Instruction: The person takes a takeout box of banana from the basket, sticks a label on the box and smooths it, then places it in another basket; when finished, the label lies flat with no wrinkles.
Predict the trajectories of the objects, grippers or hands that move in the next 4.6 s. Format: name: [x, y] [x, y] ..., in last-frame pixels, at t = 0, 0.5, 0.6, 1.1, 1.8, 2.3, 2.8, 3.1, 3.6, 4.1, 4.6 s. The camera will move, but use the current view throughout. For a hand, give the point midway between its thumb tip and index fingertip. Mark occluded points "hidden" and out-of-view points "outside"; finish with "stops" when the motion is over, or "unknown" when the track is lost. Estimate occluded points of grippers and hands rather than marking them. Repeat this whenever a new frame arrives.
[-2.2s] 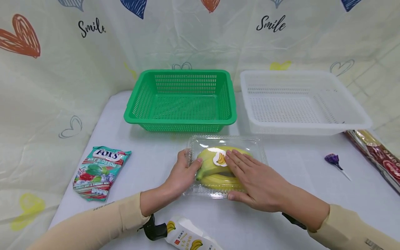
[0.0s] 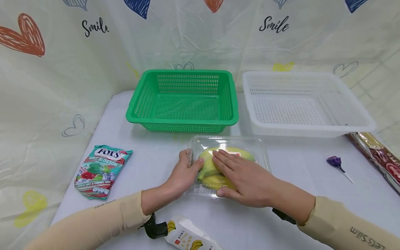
right hand: [220, 175] [224, 181] [225, 181] [234, 181] [247, 180] [247, 176] [212, 172] [206, 173] [211, 173] [216, 172] [230, 172]

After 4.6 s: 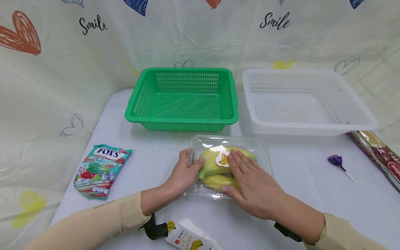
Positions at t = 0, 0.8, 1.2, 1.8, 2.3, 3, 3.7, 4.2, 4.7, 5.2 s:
right hand: [230, 171] [236, 170] [221, 178] [218, 179] [226, 179] [227, 171] [227, 162] [219, 170] [217, 181] [207, 171]

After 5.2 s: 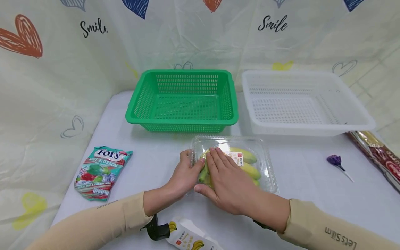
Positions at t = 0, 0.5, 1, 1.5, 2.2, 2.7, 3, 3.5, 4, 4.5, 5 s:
right hand: [207, 171] [209, 172] [219, 174] unknown

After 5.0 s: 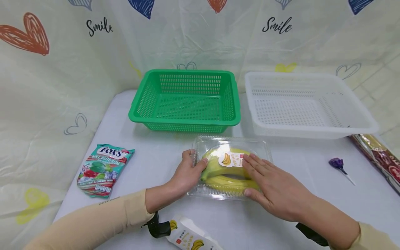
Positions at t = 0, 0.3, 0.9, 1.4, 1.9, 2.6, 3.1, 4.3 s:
right hand: [246, 177] [229, 178] [230, 170] [242, 172] [252, 179] [239, 187] [226, 179] [259, 165]

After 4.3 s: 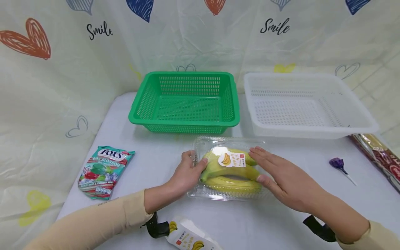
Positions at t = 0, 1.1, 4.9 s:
white plastic basket: [306, 106] [306, 106] [312, 122]
left hand: [204, 156] [206, 155] [285, 155]

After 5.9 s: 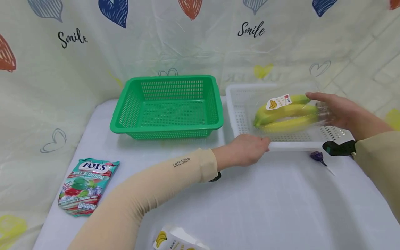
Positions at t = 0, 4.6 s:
clear plastic box of bananas: [289, 112] [265, 110]
white plastic basket: [288, 116] [283, 106]
left hand: [271, 150] [239, 115]
right hand: [318, 95] [343, 109]

